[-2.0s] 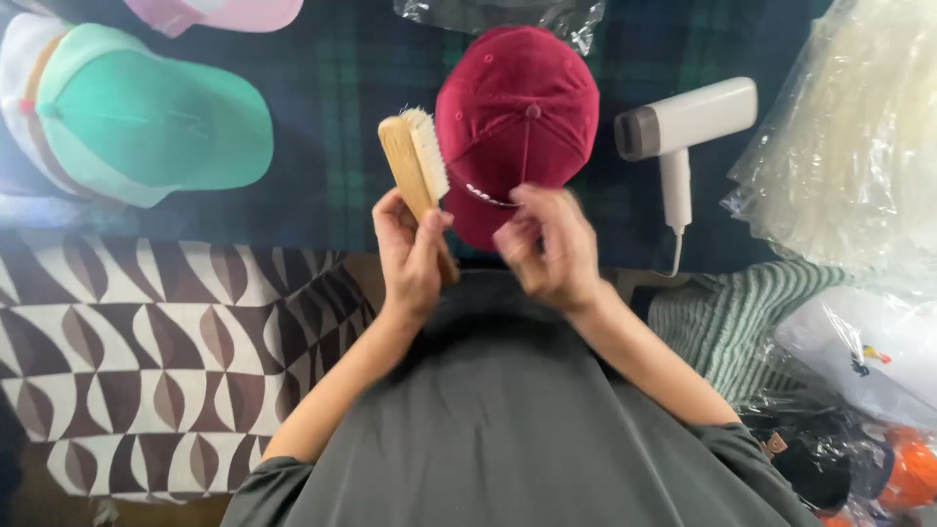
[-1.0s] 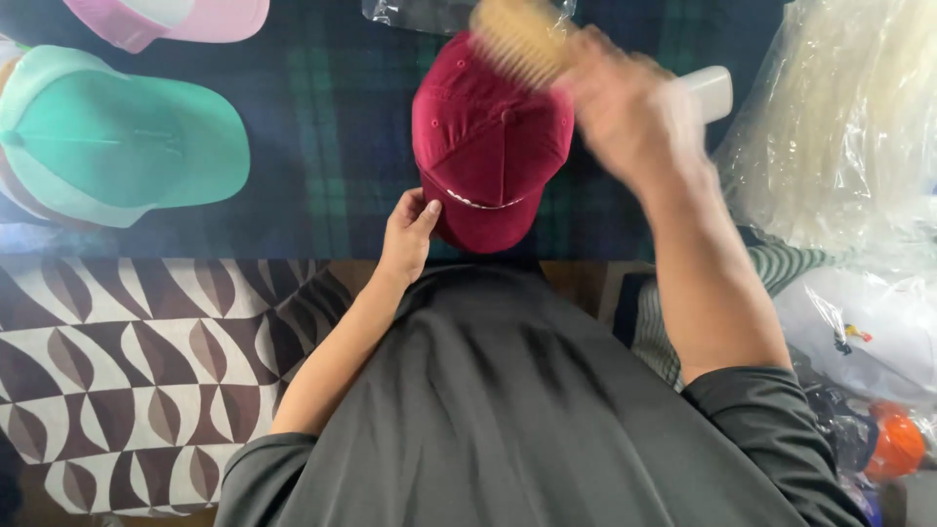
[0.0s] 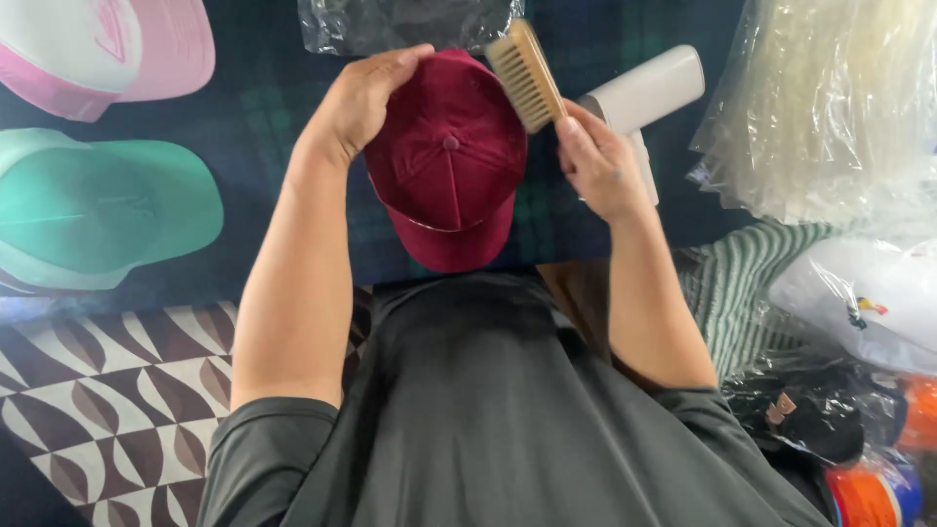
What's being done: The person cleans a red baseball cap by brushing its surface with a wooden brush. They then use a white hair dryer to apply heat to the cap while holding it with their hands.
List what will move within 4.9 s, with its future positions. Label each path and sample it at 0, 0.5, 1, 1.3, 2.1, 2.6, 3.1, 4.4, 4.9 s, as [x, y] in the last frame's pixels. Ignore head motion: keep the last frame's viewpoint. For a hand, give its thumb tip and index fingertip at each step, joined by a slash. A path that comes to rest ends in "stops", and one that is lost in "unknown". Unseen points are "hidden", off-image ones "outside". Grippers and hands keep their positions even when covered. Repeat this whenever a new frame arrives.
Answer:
wooden brush: [530, 82] [540, 169] [539, 157] [541, 91] [525, 36] [520, 53] [545, 109] [551, 184] [543, 166]
left hand: [414, 57]/[432, 51] [403, 58]/[429, 51] [402, 54]/[426, 49] [400, 54]/[426, 49] [399, 60]/[425, 57] [399, 61]/[425, 57] [409, 60]/[417, 41] [416, 83]/[419, 54] [414, 82]/[417, 53]
right hand: [566, 121]/[551, 101] [548, 202]/[542, 194] [551, 193]/[545, 183] [568, 121]/[570, 111] [555, 59]/[551, 60] [557, 84]/[562, 65] [568, 143]/[554, 142] [549, 233]/[554, 222] [546, 205]/[538, 214]

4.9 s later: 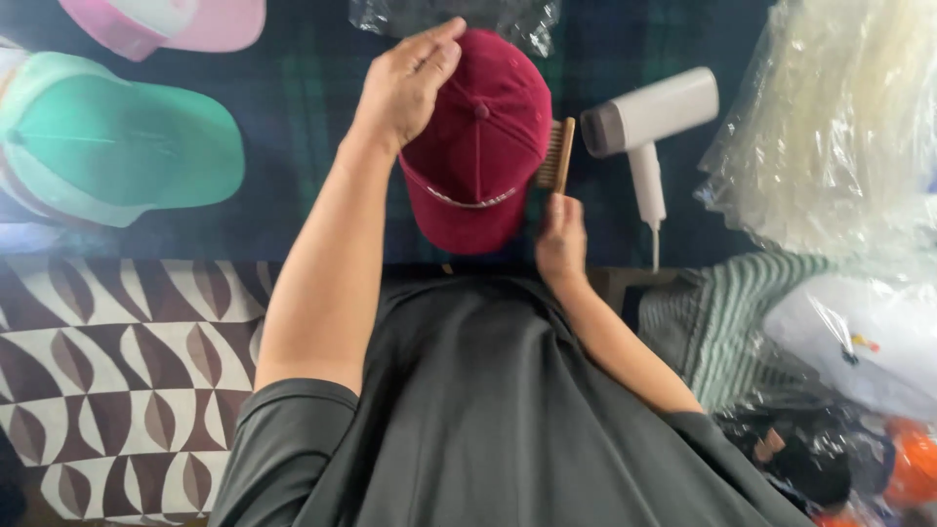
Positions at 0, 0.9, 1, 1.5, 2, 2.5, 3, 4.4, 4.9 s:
wooden brush: [559, 161] [468, 146] [525, 164] [391, 146] [461, 157] [384, 75] [370, 127] [393, 15] [427, 29]
red baseball cap: [476, 138] [461, 123] [461, 123] [463, 128] [464, 118] [459, 123] [465, 124] [473, 129] [478, 137]
left hand: [454, 48]/[460, 26] [474, 194]/[459, 190] [512, 203]/[490, 174] [390, 180]/[395, 173] [447, 200]/[423, 160] [362, 120]/[360, 92] [356, 147]/[356, 148] [375, 21]/[355, 34] [413, 9]/[379, 22]
right hand: [559, 199]/[549, 209] [549, 178]/[543, 178] [585, 135]/[568, 126] [527, 109]/[529, 86] [517, 100]/[525, 75] [521, 81]/[523, 57] [526, 89]/[530, 64] [541, 89]/[547, 64] [567, 97]/[548, 87]

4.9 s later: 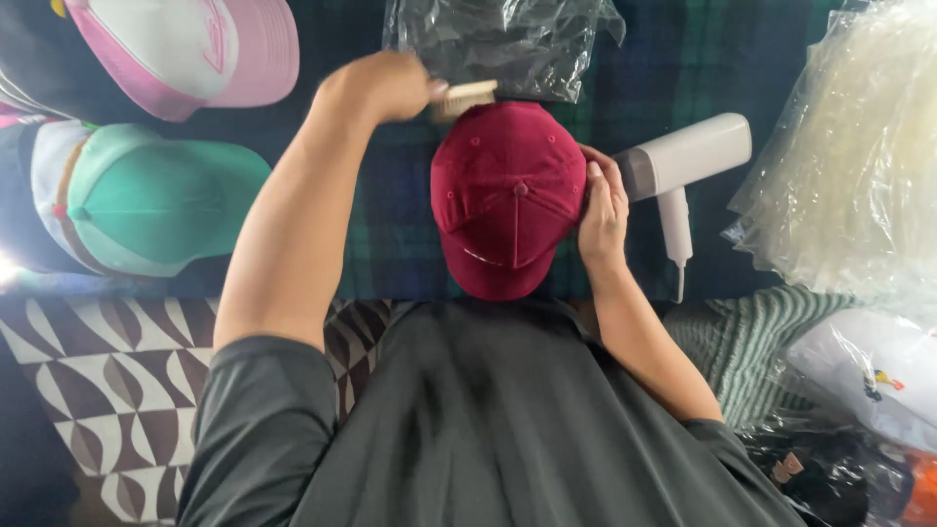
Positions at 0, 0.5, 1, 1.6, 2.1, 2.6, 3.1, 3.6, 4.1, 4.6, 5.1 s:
wooden brush: [460, 98] [472, 201] [426, 225] [478, 253] [528, 267] [525, 256] [551, 295] [526, 281] [611, 243] [562, 260] [565, 253]
left hand: [447, 84]/[412, 89] [452, 248]/[441, 227] [428, 264]/[434, 259] [453, 290]/[442, 270] [508, 304]/[507, 289] unknown
right hand: [597, 167]/[577, 151] [577, 178]/[587, 140] [585, 184]/[588, 145] [582, 187]/[586, 148] [514, 303]/[509, 284] [552, 280]/[566, 268] [554, 324]/[569, 309] [548, 301]/[554, 290] [602, 276]/[612, 274] [577, 284]/[587, 276] [570, 283]/[586, 278]

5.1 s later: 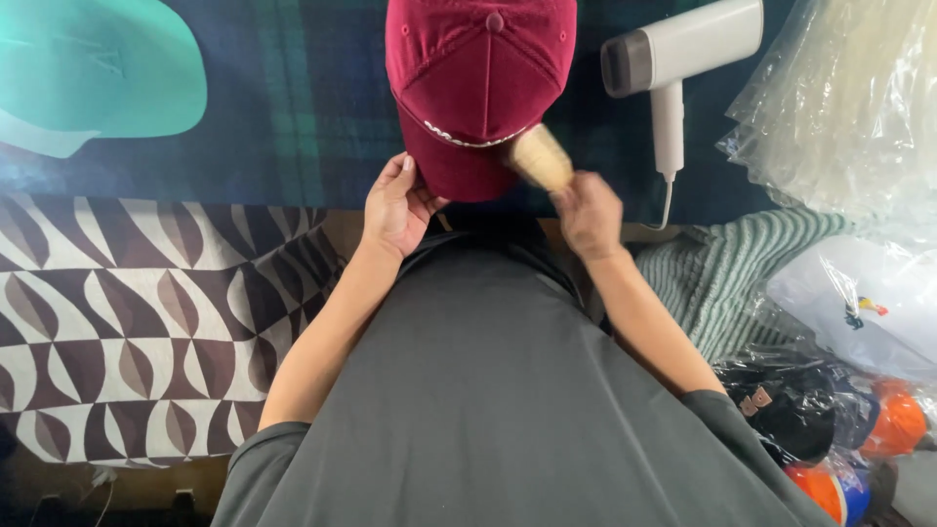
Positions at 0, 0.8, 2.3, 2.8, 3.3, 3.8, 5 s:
wooden brush: [545, 162] [521, 143] [350, 122] [454, 201] [438, 167] [459, 132] [387, 136]
red baseball cap: [479, 81] [484, 80] [473, 62] [469, 66] [474, 60] [474, 54] [475, 68]
left hand: [410, 162]/[418, 158] [410, 164]/[420, 161] [370, 153]/[390, 172] [430, 204]/[396, 193] [401, 155]/[379, 140] [420, 146]/[384, 139] [380, 158]/[343, 157]
right hand: [550, 196]/[567, 194] [544, 179]/[546, 170] [540, 33]/outside stops

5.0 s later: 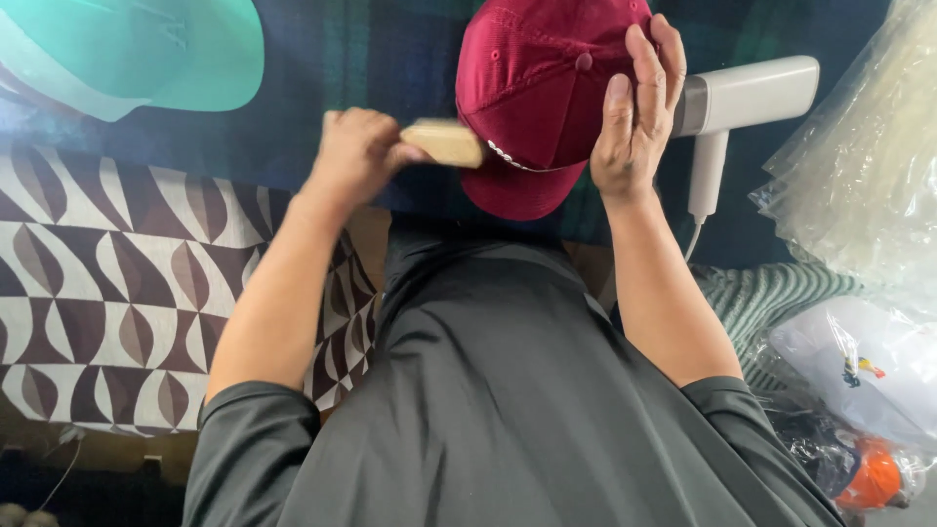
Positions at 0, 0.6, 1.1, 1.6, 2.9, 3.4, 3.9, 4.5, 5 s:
wooden brush: [436, 142] [260, 89] [491, 186] [558, 196] [589, 189] [609, 140] [635, 143] [638, 121] outside
red baseball cap: [545, 95] [547, 87] [547, 87] [538, 101] [560, 91] [562, 82] [547, 84] [553, 90] [545, 75]
left hand: [427, 164]/[387, 156] [289, 125]/[302, 146] [471, 224]/[485, 206] [441, 168]/[457, 171] outside outside outside outside outside
right hand: [623, 81]/[631, 34] [606, 120]/[614, 100] [480, 233]/[482, 183] [566, 209]/[593, 212] [599, 206]/[643, 217] [637, 178]/[632, 180] [651, 183]/[640, 184] [655, 144]/[639, 165] [707, 39]/[704, 68]

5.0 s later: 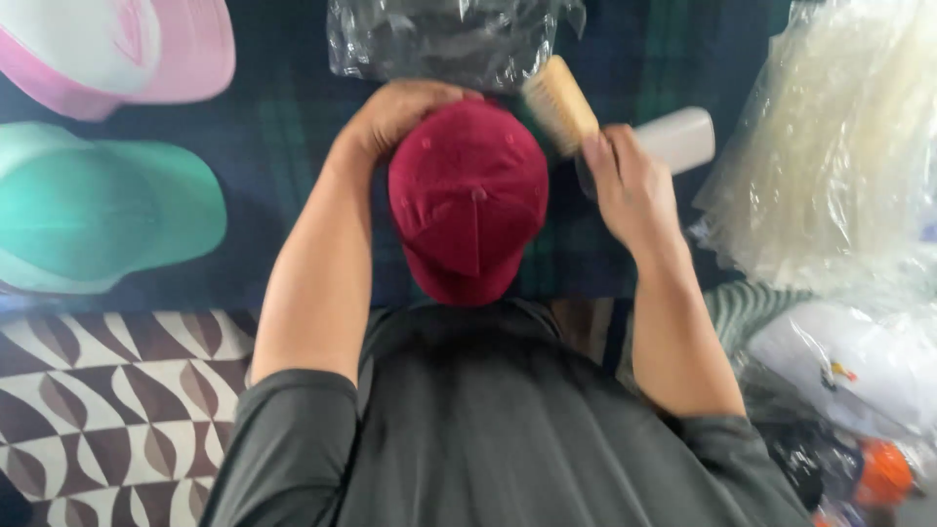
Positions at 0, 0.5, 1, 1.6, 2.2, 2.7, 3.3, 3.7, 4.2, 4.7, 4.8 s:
wooden brush: [565, 111] [537, 119] [562, 131] [576, 197] [569, 187] [633, 127] [463, 137] [376, 106] [432, 70] [489, 169] [431, 119]
red baseball cap: [468, 199] [473, 202] [475, 207] [474, 209] [474, 200] [480, 215] [476, 211] [473, 209] stops
left hand: [468, 106]/[486, 107] [471, 109]/[486, 110] [475, 108]/[488, 111] [471, 109]/[485, 112] [430, 115]/[446, 111] [415, 180]/[428, 165] [431, 166]/[432, 114] [395, 151]/[385, 91] [425, 115]/[414, 64] [449, 183]/[444, 132] [403, 140]/[398, 112]
right hand: [590, 158]/[599, 174] [569, 158]/[581, 180] [587, 148]/[576, 178] [589, 226]/[566, 249] [583, 225]/[565, 233] [610, 192]/[601, 193] [548, 218]/[554, 198] [548, 214]/[553, 196] [567, 206]/[565, 196] [544, 184]/[545, 166] [546, 181]/[546, 160]

